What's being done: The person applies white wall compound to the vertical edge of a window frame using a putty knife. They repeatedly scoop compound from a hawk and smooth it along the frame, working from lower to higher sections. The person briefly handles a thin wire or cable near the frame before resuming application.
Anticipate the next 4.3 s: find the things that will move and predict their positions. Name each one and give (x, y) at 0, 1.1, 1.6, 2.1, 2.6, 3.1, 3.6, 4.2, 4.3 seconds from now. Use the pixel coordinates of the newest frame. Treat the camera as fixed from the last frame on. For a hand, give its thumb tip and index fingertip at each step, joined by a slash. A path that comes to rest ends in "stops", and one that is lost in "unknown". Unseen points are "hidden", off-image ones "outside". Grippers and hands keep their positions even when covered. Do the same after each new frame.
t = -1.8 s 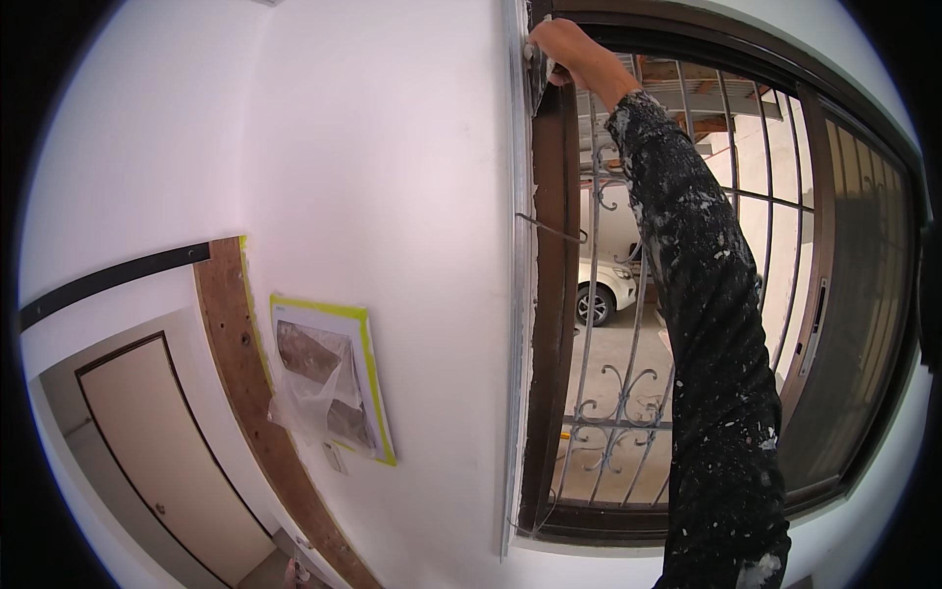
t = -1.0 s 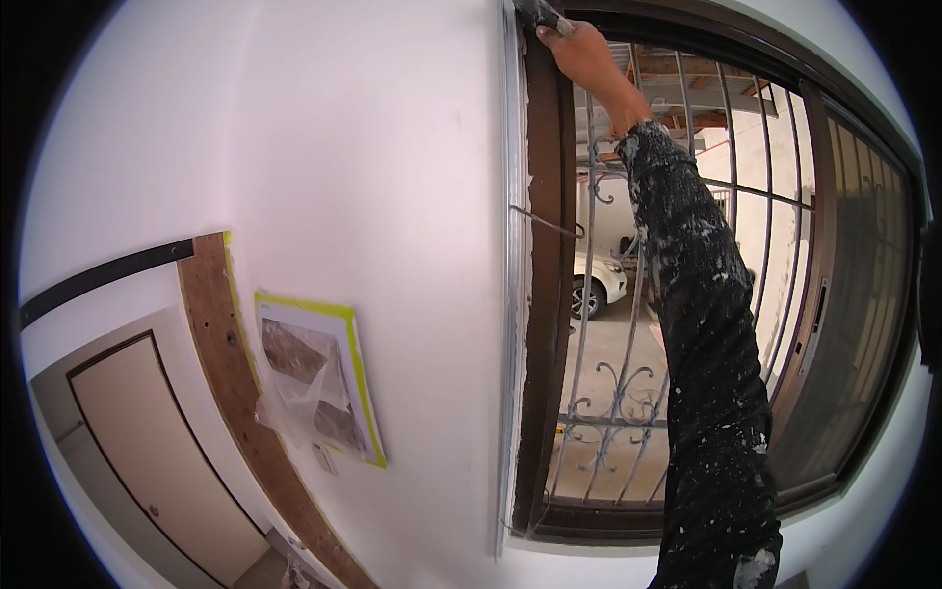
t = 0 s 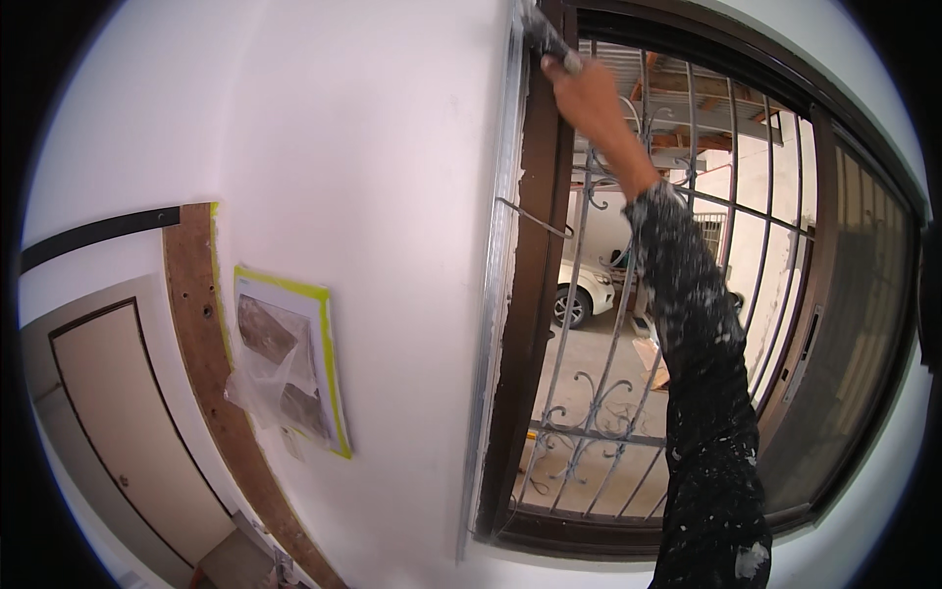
metal putty scraper blade: (543, 34) (547, 35) (571, 105) (557, 22) (541, 126) (498, 444) (449, 500) (414, 539) (415, 531)
wide metal scraper blade with compound (hawk): (268, 548) (258, 549) (262, 551) (265, 551) (275, 557) (342, 502) (279, 488) (333, 523) (332, 518)
left hand: outside/(280, 576) outside/(270, 580) (280, 588)/(268, 574) outside/(276, 571) outside/(283, 574) (303, 502)/(328, 477) (279, 504)/(264, 465) (314, 535)/(322, 538) (321, 539)/(331, 542)
right hand: (546, 63)/(549, 63) (540, 55)/(546, 65) (571, 132)/(572, 138) (549, 28)/(548, 27) (543, 156)/(543, 137) (505, 467)/(467, 412) (474, 500)/(453, 487) (452, 509)/(440, 482) (455, 498)/(443, 474)

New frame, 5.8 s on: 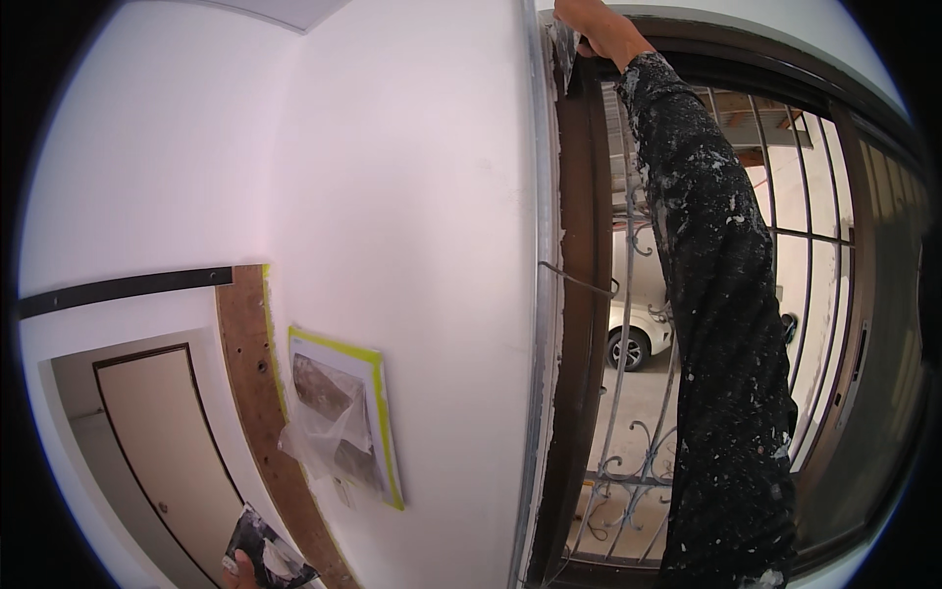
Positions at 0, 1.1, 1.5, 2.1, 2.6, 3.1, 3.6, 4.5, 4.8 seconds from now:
metal putty scraper blade: (565, 53) (559, 13) (558, 9) (552, 13) (562, 12) (557, 15) (554, 21) (601, 60) (574, 24)
wide metal scraper blade with compound (hawk): (266, 552) (272, 563) (273, 565) (275, 568) (279, 571) (281, 570) (288, 567) (277, 574) (283, 574)
left hand: (266, 586)/(239, 542) outside/(247, 562) outside/(247, 564) outside/(250, 570) outside/(254, 572) outside/(252, 569) (262, 580)/(270, 572) outside/(251, 574) outside/(256, 575)
right hand: (563, 22)/(571, 33) (561, 22)/(582, 27) (562, 18)/(578, 24) (551, 28)/(572, 31) (560, 16)/(580, 23) (565, 20)/(576, 21) (561, 27)/(576, 26) (600, 88)/(606, 99) (562, 29)/(574, 34)

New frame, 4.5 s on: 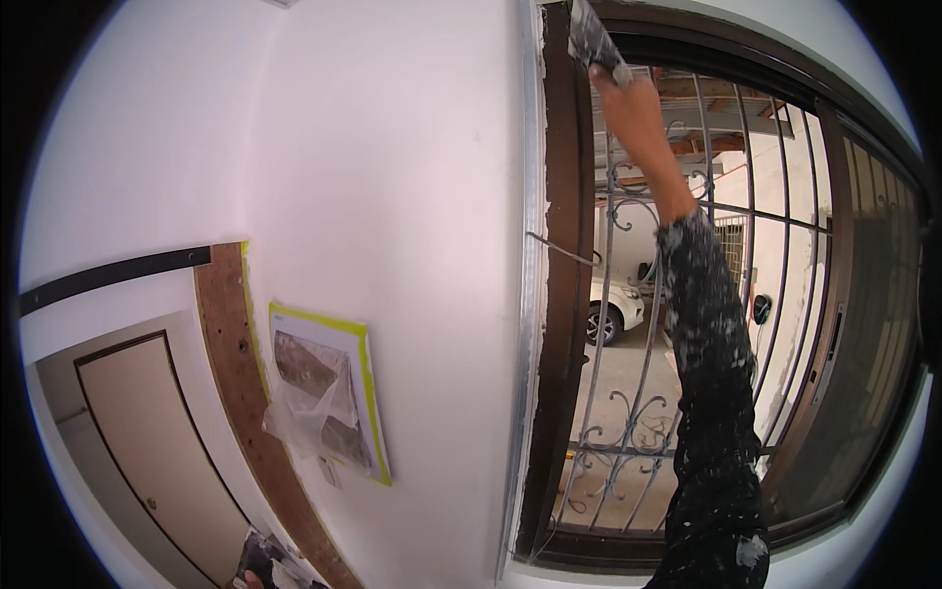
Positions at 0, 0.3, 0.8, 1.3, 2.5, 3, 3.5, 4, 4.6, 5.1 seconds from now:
metal putty scraper blade: (593, 41) (566, 4) (558, 0) hidden (611, 99) outside outside outside (541, 577) outside
wide metal scraper blade with compound (hawk): (274, 562) (279, 562) (282, 560) (283, 558) (280, 579) (371, 575) (476, 568) outside outside outside
left hand: outside/(248, 565) outside/(253, 566) outside/(257, 561) (279, 583)/(262, 557) (266, 575)/(286, 564) outside/(383, 583) outside/(487, 583) outside outside/(541, 588) outside
right hand: (591, 67)/(595, 78) (554, 9)/(565, 15) (553, 6)/(573, 13) (545, 16)/(564, 11) (607, 145)/(605, 147) outside/(441, 584) outside (545, 585)/(525, 576) (542, 562)/(534, 574) outside

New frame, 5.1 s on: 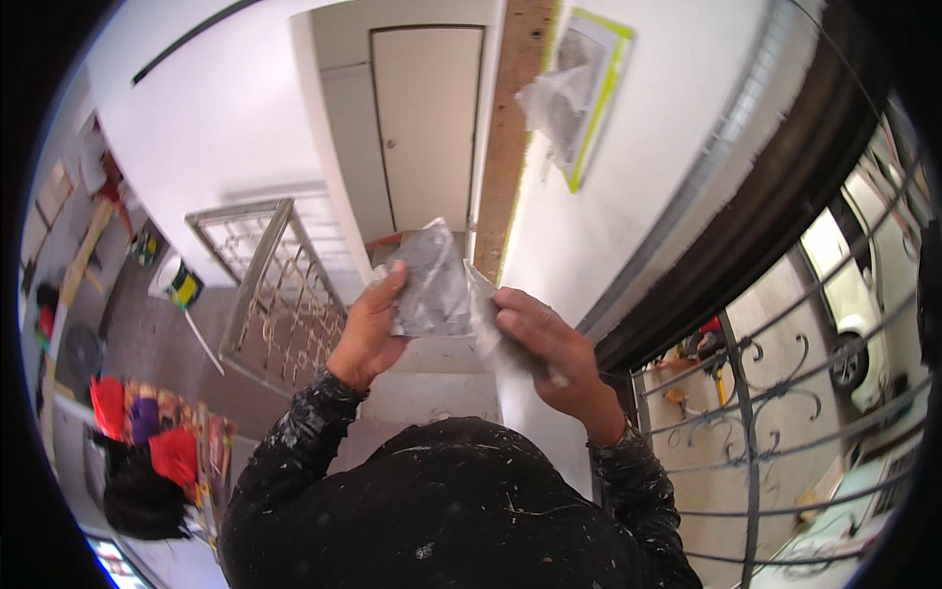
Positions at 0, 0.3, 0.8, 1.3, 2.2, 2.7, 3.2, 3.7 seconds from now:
metal putty scraper blade: (497, 327) (470, 313) (537, 313) (594, 260) (863, 90) hidden hidden hidden
wide metal scraper blade with compound (hawk): (428, 283) (392, 307) (434, 281) (512, 200) (493, 164) (510, 198) (499, 188) (500, 185)
left hand: (409, 278)/(425, 265) (362, 299)/(384, 293) (413, 286)/(432, 261) (485, 165)/(517, 175) (465, 142)/(484, 137) (480, 218)/(498, 181) (472, 211)/(487, 177) (473, 211)/(485, 180)
right hand: (504, 350)/(493, 314) (483, 331)/(464, 307) (560, 327)/(555, 289) (607, 314)/(594, 270) (865, 136)/(884, 115) unknown

